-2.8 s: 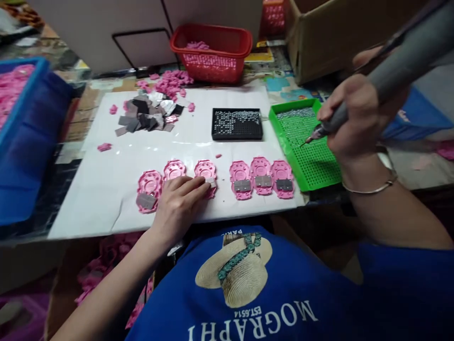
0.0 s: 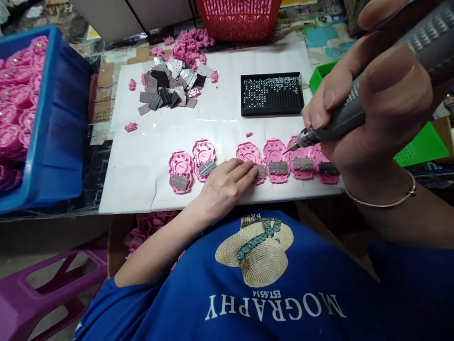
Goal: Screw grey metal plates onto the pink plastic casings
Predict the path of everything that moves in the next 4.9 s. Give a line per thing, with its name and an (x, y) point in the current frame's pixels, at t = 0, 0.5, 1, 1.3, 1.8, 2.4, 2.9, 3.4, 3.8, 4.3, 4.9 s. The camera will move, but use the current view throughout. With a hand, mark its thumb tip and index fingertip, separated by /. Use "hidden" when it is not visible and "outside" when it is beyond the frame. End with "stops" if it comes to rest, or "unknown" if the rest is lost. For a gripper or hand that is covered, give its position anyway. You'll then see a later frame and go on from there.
grey electric screwdriver: (376, 87) (370, 78) (344, 76) (337, 85) (321, 89) (314, 95) (353, 70) hidden outside outside (321, 114)
left hand: (251, 179)/(261, 170) (246, 178)/(253, 170) (248, 176)/(254, 169) (248, 175)/(252, 168) (247, 175)/(252, 169) (249, 178)/(254, 170) (248, 178)/(254, 171) (248, 177)/(260, 170) (249, 177)/(264, 169) (249, 176)/(260, 169) (247, 178)/(252, 153)

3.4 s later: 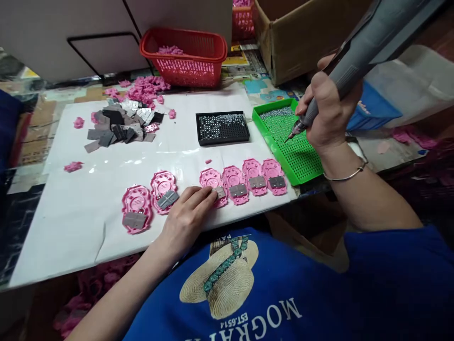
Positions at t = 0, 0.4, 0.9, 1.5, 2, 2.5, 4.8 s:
grey electric screwdriver: (362, 55) (345, 59) (349, 54) (222, 161) (218, 165) (224, 164) (204, 176)
left hand: (209, 203)/(219, 194) (210, 203)/(222, 193) (210, 202)/(219, 193) (208, 204)/(207, 181) stops
right hand: (312, 78)/(321, 66) (296, 95)/(305, 80) (300, 86)/(310, 75) (197, 175)/(208, 137) (192, 180)/(196, 154) (192, 190)/(201, 169) (186, 187)/(184, 162)

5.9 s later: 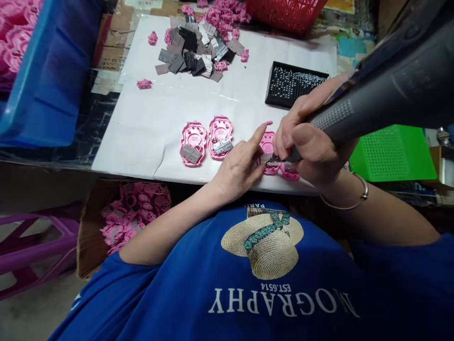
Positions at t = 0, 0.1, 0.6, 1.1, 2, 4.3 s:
grey electric screwdriver: (369, 99) (381, 82) outside outside (438, 59) outside
left hand: (266, 161)/(275, 134) (262, 162)/(272, 127) (263, 164)/(272, 126) (264, 164)/(274, 128) (261, 164)/(264, 119) (226, 152)/(228, 136)
right hand: (282, 136)/(292, 114) (299, 128)/(314, 97) outside outside unknown

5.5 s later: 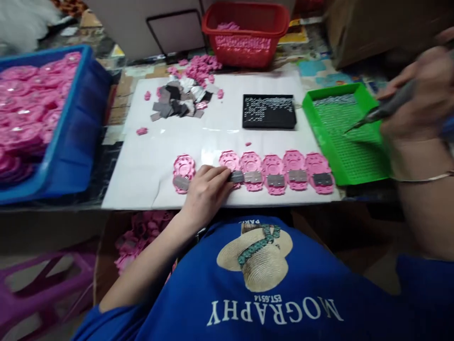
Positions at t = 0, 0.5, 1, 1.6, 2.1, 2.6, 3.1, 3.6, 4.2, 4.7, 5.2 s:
grey electric screwdriver: hidden hidden hidden (251, 118) (255, 116) (250, 114) (247, 111) (253, 116) outside outside outside
left hand: (232, 183)/(234, 174) (229, 185)/(235, 178) (221, 181)/(228, 175) (225, 181)/(230, 178) stops

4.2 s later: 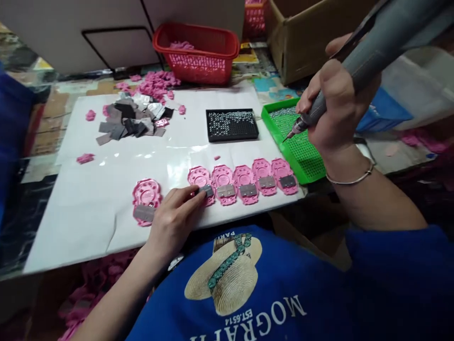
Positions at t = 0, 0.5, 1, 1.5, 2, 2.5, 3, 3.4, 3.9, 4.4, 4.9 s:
grey electric screwdriver: (365, 62) (383, 56) (385, 54) (313, 99) (187, 178) (190, 173) (196, 167) (218, 158) (405, 48) (387, 57) (400, 50)
left hand: (201, 203)/(208, 195) (201, 202)/(209, 194) (201, 202)/(209, 195) (200, 201)/(202, 187) (195, 201)/(199, 185) (192, 202)/(199, 186) (194, 201)/(199, 186) (196, 200)/(198, 187) (199, 203)/(203, 198) stops
right hand: (320, 68)/(331, 54) (330, 83)/(343, 74) (327, 86)/(340, 78) unknown

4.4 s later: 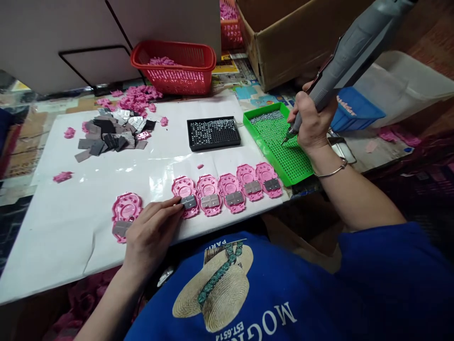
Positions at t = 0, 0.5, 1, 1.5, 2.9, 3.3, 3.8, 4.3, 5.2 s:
grey electric screwdriver: (342, 64) (349, 58) (149, 184) (112, 196) (347, 62) (346, 64) (333, 50) (351, 64) (351, 64)
pink plastic casing with dark shiny plate: (185, 197) (184, 197) (179, 202) (175, 204) (186, 197) (187, 196) (184, 198) (182, 201) (186, 198)
left hand: (181, 214)/(185, 210) (181, 214)/(186, 209) (179, 216)/(171, 193) (176, 217)/(169, 192) (183, 216)/(173, 190) (183, 216)/(173, 190) (181, 214)/(172, 188) (180, 213)/(167, 188) (180, 215)/(168, 190)
right hand: (299, 93)/(305, 89) (307, 86)/(308, 76) (127, 194)/(124, 162) (102, 211)/(100, 182) (302, 91)/(315, 84) (298, 94)/(312, 87) (293, 76)/(310, 66) (310, 84)/(328, 76) (308, 90)/(316, 88)

